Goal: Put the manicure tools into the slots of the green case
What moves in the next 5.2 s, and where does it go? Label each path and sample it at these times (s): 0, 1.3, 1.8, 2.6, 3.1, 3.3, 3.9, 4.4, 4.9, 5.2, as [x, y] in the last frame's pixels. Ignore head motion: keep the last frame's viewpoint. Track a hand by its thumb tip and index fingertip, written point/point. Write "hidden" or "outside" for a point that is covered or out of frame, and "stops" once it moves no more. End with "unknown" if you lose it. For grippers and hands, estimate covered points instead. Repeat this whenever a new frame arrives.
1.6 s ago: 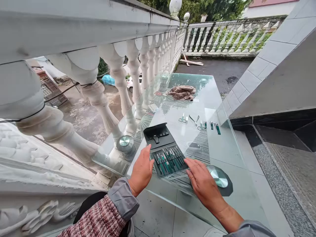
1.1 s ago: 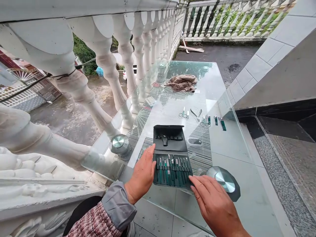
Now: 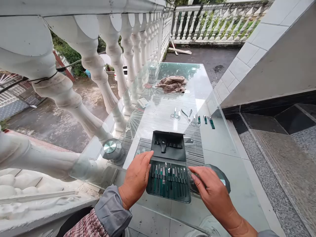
green manicure case: [168, 166] [169, 167] [168, 165] [173, 174] stops
thin dark tweezers: hidden hidden hidden hidden hidden hidden hidden hidden [194, 154] [205, 154]
left hand: [148, 163]/[154, 153] [149, 176]/[147, 183] [149, 180]/[150, 178] [156, 192]/[157, 178] [155, 193]/[155, 182] [155, 193]/[155, 184] [156, 193]/[155, 184] [156, 194]/[155, 184] [162, 200]/[160, 179] [159, 202]/[160, 174]
right hand: [194, 175]/[189, 169] [184, 171]/[183, 172] [171, 173]/[168, 170] [163, 171]/[156, 172] [163, 170]/[159, 177] [161, 172]/[161, 179] [164, 166]/[164, 173] [161, 167]/[163, 173] [206, 156]/[205, 159] [213, 158]/[210, 158]

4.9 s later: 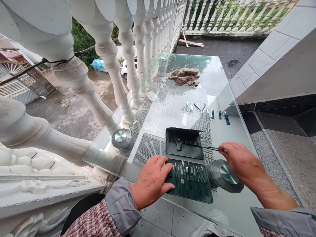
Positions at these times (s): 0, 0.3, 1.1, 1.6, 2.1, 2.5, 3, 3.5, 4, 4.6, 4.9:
thin dark tweezers: [207, 147] [218, 148] [219, 140] stops
left hand: [172, 189]/[172, 169] [170, 191]/[171, 164] [167, 191]/[169, 165] [167, 190]/[169, 167] [167, 190]/[171, 168] [168, 190]/[170, 168] [167, 189]/[170, 168] [166, 190]/[170, 168] [167, 192]/[170, 168] [168, 192]/[171, 168] [173, 175]/[170, 162]
right hand: [221, 150]/[218, 153] [228, 152]/[224, 152] [190, 168]/[189, 171] [186, 165]/[181, 170] [185, 169]/[181, 173] [185, 169]/[184, 170] [185, 168]/[182, 170] [187, 167]/[187, 170] [187, 166]/[187, 168] [186, 162]/[184, 165] [207, 138]/[201, 136]

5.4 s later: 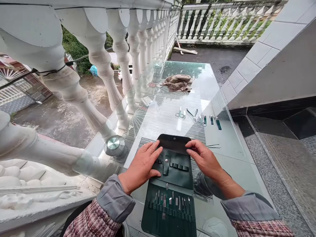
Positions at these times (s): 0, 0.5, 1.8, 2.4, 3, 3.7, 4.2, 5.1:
green manicure case: [172, 184] [171, 185] [173, 192] [173, 189] [173, 182] [174, 170] [174, 170] [174, 176]
small green scissors: [180, 114] [180, 114] [180, 114] [180, 114] [180, 114] [178, 119] [181, 126] [206, 141]
left hand: [158, 176]/[163, 149] [159, 179]/[161, 149] [155, 172]/[161, 154] [158, 176]/[160, 153] [162, 175]/[160, 150] [164, 179]/[161, 146] stops
right hand: [188, 149]/[186, 148] [212, 145]/[210, 141] [153, 190]/[149, 194] [156, 190]/[151, 196] [197, 134]/[196, 126] [178, 118]/[178, 115] [181, 122]/[181, 118] [209, 135]/[208, 136]

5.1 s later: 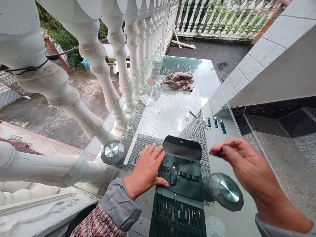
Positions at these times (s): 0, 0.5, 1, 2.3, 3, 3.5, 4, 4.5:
green manicure case: [180, 188] [181, 196] [180, 195] [189, 201] [189, 206] [192, 202] [188, 200] [188, 202]
small green scissors: [217, 152] [204, 158] [192, 164] [186, 176] [181, 178] [176, 171] [176, 175] [176, 177]
left hand: [168, 190]/[165, 154] [181, 191]/[176, 170] [172, 174]/[174, 164] [176, 192]/[177, 196] [174, 193]/[175, 197] [172, 176]/[174, 180] [165, 170]/[168, 168] [166, 172]/[168, 171]
right hand: [221, 145]/[218, 145] [187, 183]/[181, 187] [198, 161]/[197, 160] [189, 164]/[184, 168] [182, 171]/[177, 174] [187, 167]/[178, 166] [185, 176]/[179, 178] [185, 173]/[177, 174]

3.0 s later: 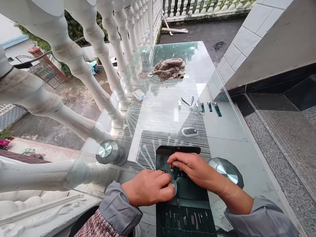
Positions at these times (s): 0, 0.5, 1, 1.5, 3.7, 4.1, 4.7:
small green scissors: [173, 169] [168, 162] [169, 167] [169, 169] [172, 168] stops
large green nail clipper: [218, 109] [218, 109] [218, 109] [218, 109] [217, 112] [226, 127] [168, 154]
left hand: [166, 184]/[168, 188] [161, 169]/[164, 172] [158, 163]/[161, 161] [159, 165]/[161, 164] [157, 167]/[165, 163] [163, 177]/[163, 171] [166, 187]/[162, 155]
right hand: [173, 162]/[168, 165] [178, 158]/[169, 158] [178, 166]/[172, 169] [177, 164]/[169, 166] [215, 116]/[217, 113] [225, 134]/[229, 132] [166, 159]/[166, 145]

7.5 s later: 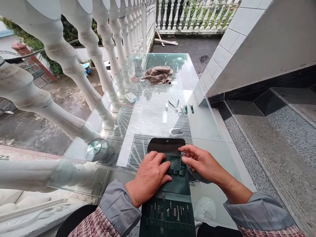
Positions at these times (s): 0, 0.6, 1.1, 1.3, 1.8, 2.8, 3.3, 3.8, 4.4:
green manicure case: [168, 189] [168, 190] [169, 183] [168, 185] [168, 196] [167, 193] [167, 191] [166, 185] [168, 199]
large green nail clipper: [183, 164] [181, 178] stops
medium green nail clipper: [192, 109] [192, 109] [192, 112] [192, 113] [181, 165] [174, 171] [175, 175] stops
small green nail clipper: [186, 109] [186, 109] [186, 109] [186, 109] [186, 109] [186, 109] [186, 109] [188, 108] [172, 162]
left hand: [172, 180]/[168, 166] [170, 175]/[169, 171] [171, 178]/[169, 170] [170, 178]/[169, 169] [174, 175]/[171, 173] [170, 179]/[168, 169] [167, 174]/[165, 172] [168, 178]/[166, 168] [166, 186]/[164, 168]
right hand: [181, 159]/[178, 153] [191, 147]/[189, 148] unknown

